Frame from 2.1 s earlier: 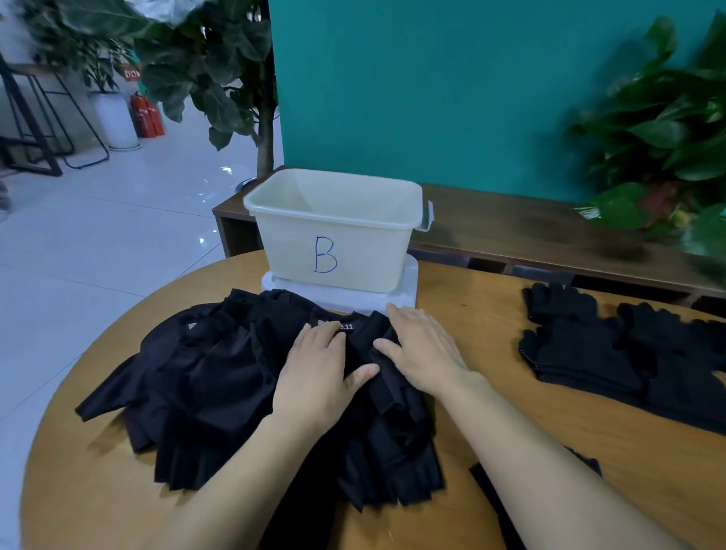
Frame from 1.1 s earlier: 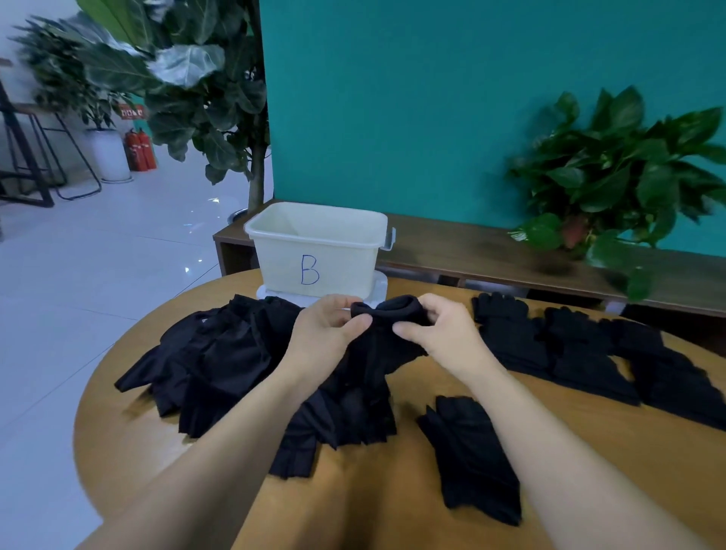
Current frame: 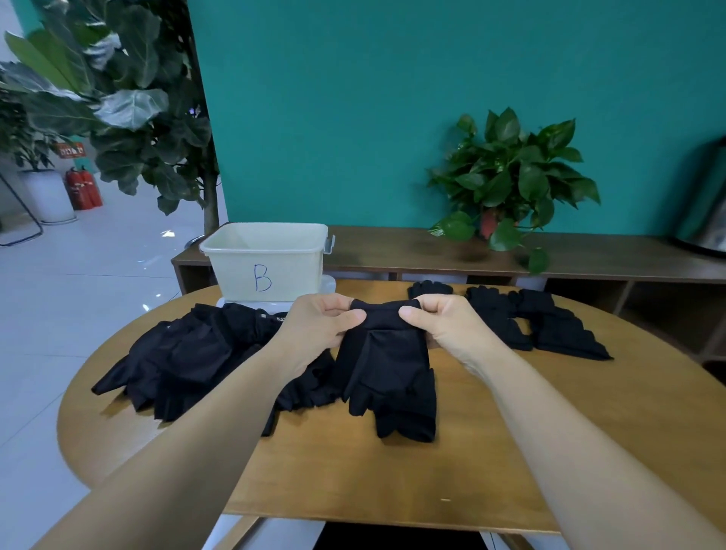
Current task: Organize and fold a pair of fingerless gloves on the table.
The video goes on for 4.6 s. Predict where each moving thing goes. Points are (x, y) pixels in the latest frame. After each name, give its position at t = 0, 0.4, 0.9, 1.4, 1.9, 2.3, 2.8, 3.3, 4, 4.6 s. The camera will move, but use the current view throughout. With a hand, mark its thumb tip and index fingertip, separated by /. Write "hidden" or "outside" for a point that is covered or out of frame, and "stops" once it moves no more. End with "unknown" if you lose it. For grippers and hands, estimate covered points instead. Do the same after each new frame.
black fingerless glove: (406, 417) (406, 417) (406, 417) (406, 417) (406, 417) (406, 417) (406, 417) (406, 417) (407, 440) (409, 461)
black fingerless glove: (383, 354) (395, 321) (399, 323) (404, 368) (400, 388) (402, 390) (399, 394) (403, 391) (398, 392) (401, 416)
left hand: (361, 315)/(365, 311) (376, 297)/(382, 293) (384, 305)/(390, 303) (383, 375)/(392, 369) (372, 424)/(385, 414) (370, 418)/(384, 400) (399, 399)/(393, 363) (387, 387)/(372, 344) (389, 431)/(385, 413) (377, 446)/(390, 422)
right hand: (400, 309)/(401, 324) (412, 293)/(411, 303) (417, 306)/(414, 313) (422, 386)/(409, 372) (430, 430)/(413, 405) (445, 420)/(423, 394) (397, 387)/(402, 358) (422, 379)/(428, 352) (398, 437)/(399, 391) (427, 468)/(416, 407)

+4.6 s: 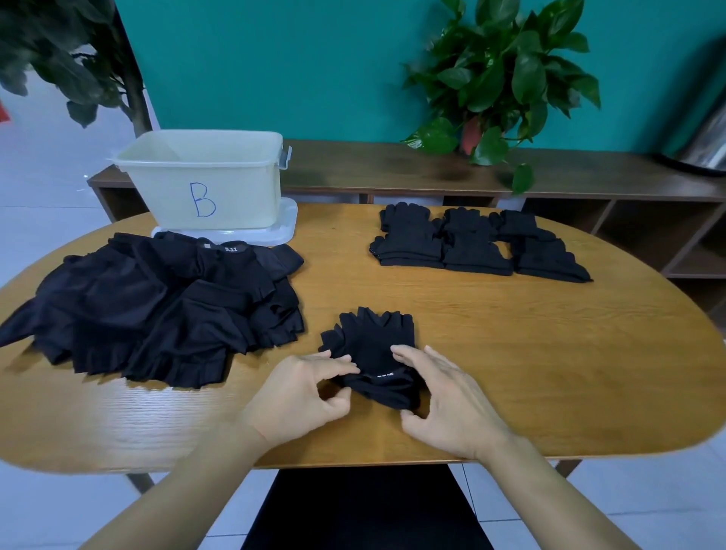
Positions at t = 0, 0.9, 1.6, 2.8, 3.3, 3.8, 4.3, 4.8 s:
black fingerless glove: (381, 394) (384, 339) (385, 337) (387, 343) (383, 340) (477, 335) (557, 318) (586, 300)
black fingerless glove: (373, 352) (385, 324) (386, 323) (390, 333) (387, 332) (487, 328) (567, 312) (594, 294)
left hand: (346, 385)/(360, 359) (361, 312)/(359, 316) (352, 311)/(346, 297) (374, 352)/(377, 314) (377, 361)/(377, 321) (490, 353)/(490, 314) (570, 327)/(575, 295) (592, 306)/(597, 278)
right hand: (401, 403)/(389, 342) (409, 315)/(419, 326) (421, 309)/(431, 313) (399, 343)/(393, 322) (393, 361)/(386, 340) (498, 357)/(489, 337) (579, 331)/(569, 315) (610, 300)/(597, 281)

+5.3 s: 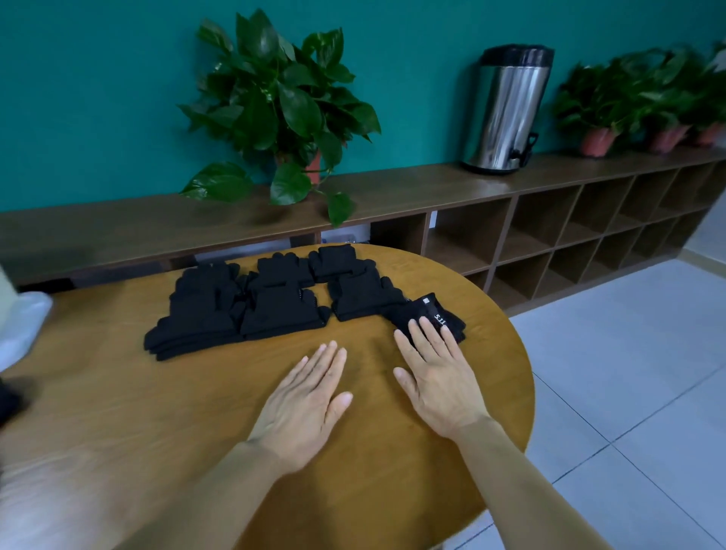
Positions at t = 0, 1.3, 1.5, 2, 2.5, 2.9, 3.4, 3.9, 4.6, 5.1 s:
black fingerless glove: hidden outside outside outside outside outside outside outside outside (44, 397)
left hand: (348, 393)/(342, 340) outside outside outside outside outside outside outside outside (15, 350)/(21, 344)
right hand: (397, 364)/(405, 341) outside outside outside outside outside outside outside outside (98, 345)/(95, 338)

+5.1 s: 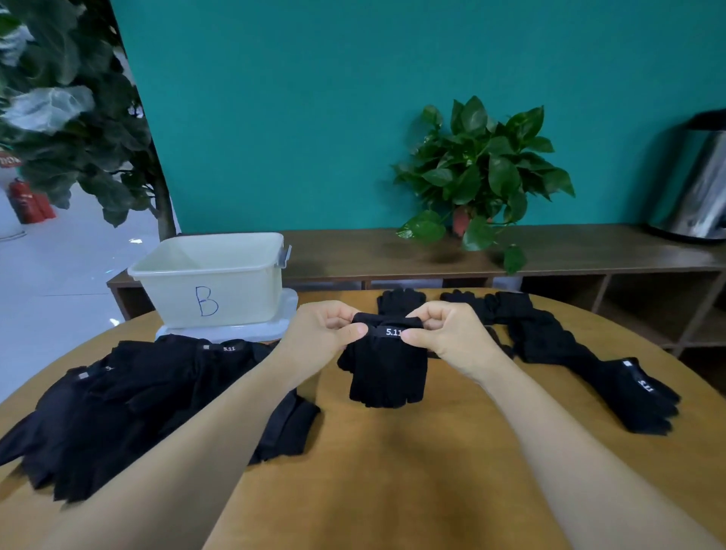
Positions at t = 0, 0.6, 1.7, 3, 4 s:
black fingerless glove: (386, 361) (401, 425) (395, 448) (402, 455) (402, 455)
black fingerless glove: (288, 423) (288, 423) (288, 423) (288, 423) (239, 429)
left hand: (363, 328)/(366, 325) (377, 456)/(386, 439) (392, 451)/(381, 399) (283, 444)/(287, 417) (214, 366)/(235, 366)
right hand: (405, 336)/(404, 331) (425, 454)/(420, 440) (403, 443)/(409, 404) (312, 423)/(286, 391) (257, 356)/(255, 362)

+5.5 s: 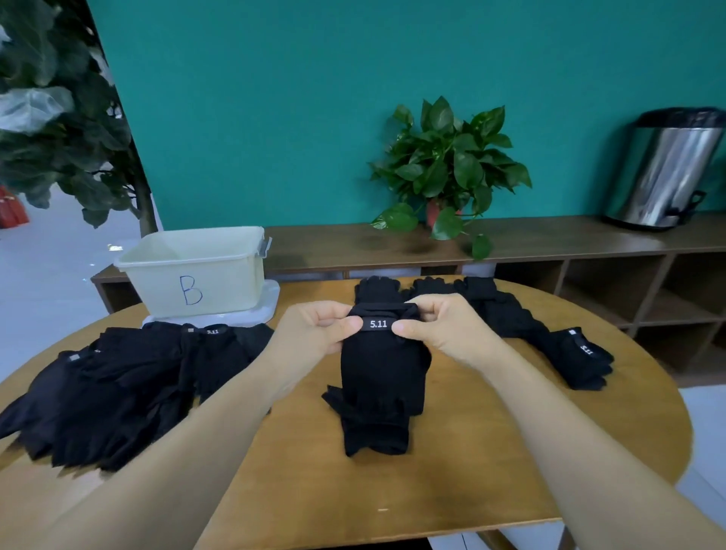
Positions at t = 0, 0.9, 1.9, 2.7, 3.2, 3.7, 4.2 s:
black fingerless glove: (383, 357) (383, 315) (362, 341) (360, 315) (368, 366) (372, 402) (380, 412)
left hand: (358, 320)/(367, 317) (399, 316)/(400, 287) (332, 311)/(334, 302) (346, 290)/(351, 284) (339, 352)/(347, 341) (346, 440)/(356, 423) (354, 450)/(366, 430)
right hand: (393, 327)/(390, 320) (383, 278)/(382, 293) (371, 312)/(373, 311) (377, 301)/(377, 298) (379, 357)/(374, 346) (405, 450)/(385, 420) (407, 436)/(390, 431)

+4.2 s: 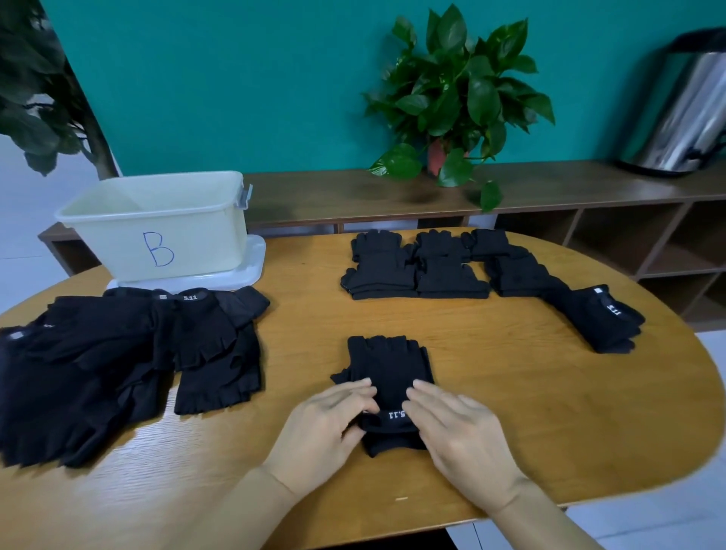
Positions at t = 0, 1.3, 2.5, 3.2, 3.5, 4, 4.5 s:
black fingerless glove: (394, 442) (394, 442) (394, 442) (398, 401) (396, 381) (392, 377) (378, 374)
black fingerless glove: (388, 383) (396, 393) (398, 393) (398, 386) (396, 366) (394, 363) (381, 365)
left hand: (363, 430)/(377, 411) (390, 394)/(385, 350) (381, 442)/(382, 405) (382, 416)/(383, 391) (374, 370)/(376, 356) (375, 363)/(351, 340) (392, 405)/(375, 360)
right hand: (424, 415)/(404, 409) (396, 397)/(402, 350) (405, 459)/(405, 396) (418, 403)/(426, 396) (417, 360)/(432, 361) (416, 356)/(439, 344) (406, 394)/(396, 354)

